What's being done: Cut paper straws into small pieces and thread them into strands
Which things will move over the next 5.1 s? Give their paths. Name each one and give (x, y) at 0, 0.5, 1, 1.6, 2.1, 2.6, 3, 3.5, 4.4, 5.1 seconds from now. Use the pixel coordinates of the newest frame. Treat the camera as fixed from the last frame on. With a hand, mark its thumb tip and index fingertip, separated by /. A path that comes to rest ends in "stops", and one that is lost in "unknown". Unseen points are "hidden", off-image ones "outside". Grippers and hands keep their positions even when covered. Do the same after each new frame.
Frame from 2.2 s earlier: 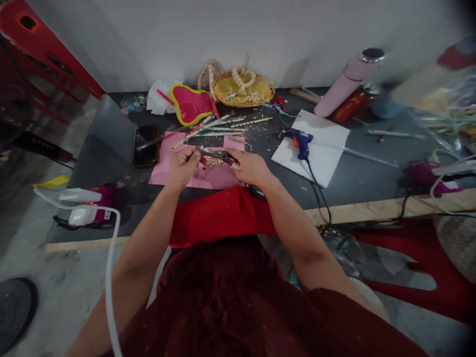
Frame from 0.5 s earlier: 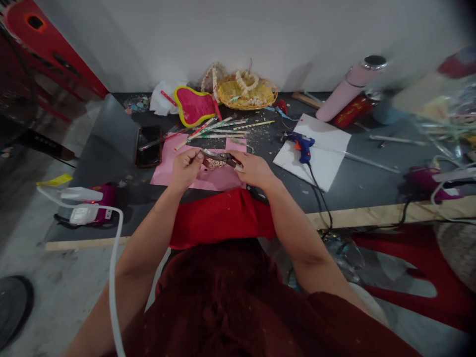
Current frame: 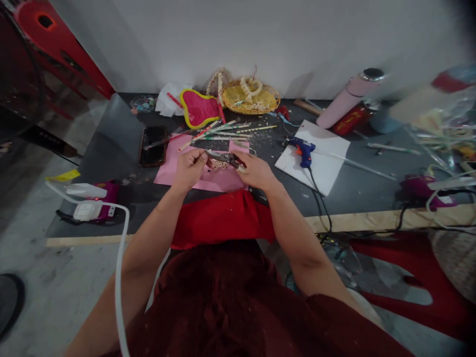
red-handled cutting shears: (231, 159) (242, 155) (245, 153) (252, 156) stops
patterned paper straw: (206, 152) (198, 144) hidden hidden hidden hidden hidden hidden hidden hidden
left hand: (209, 154)/(212, 163) (199, 144)/(203, 151) (218, 166)/(222, 165) (221, 171)/(225, 171) (222, 167)/(223, 168) (219, 166)/(222, 163) (219, 166)/(223, 163) (222, 167)/(224, 165) stops
right hand: (237, 168)/(230, 152) (240, 163)/(245, 146) (242, 154)/(239, 153) (225, 166)/(230, 176) (230, 161)/(229, 173) (230, 162)/(226, 160) (228, 165)/(226, 165) stops

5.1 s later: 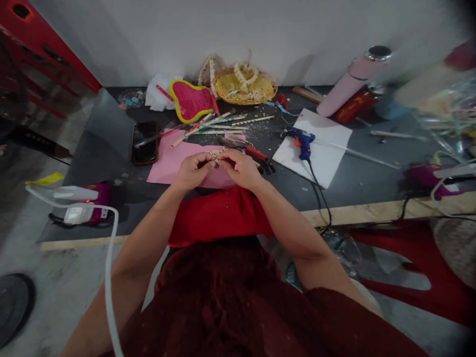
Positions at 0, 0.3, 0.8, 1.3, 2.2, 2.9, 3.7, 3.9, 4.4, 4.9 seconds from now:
right hand: (220, 163)/(217, 162) (221, 162)/(218, 162) (221, 164)/(213, 155) stops

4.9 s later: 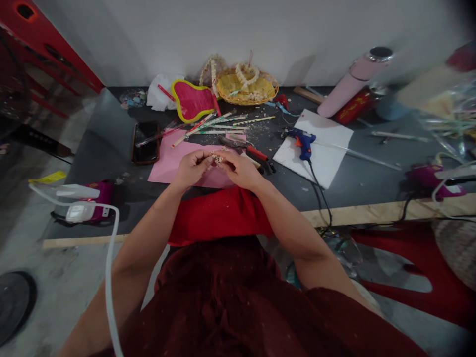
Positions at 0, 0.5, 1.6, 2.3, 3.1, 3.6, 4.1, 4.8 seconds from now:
right hand: (222, 165)/(212, 153) (222, 163)/(218, 162) (222, 162)/(223, 163) stops

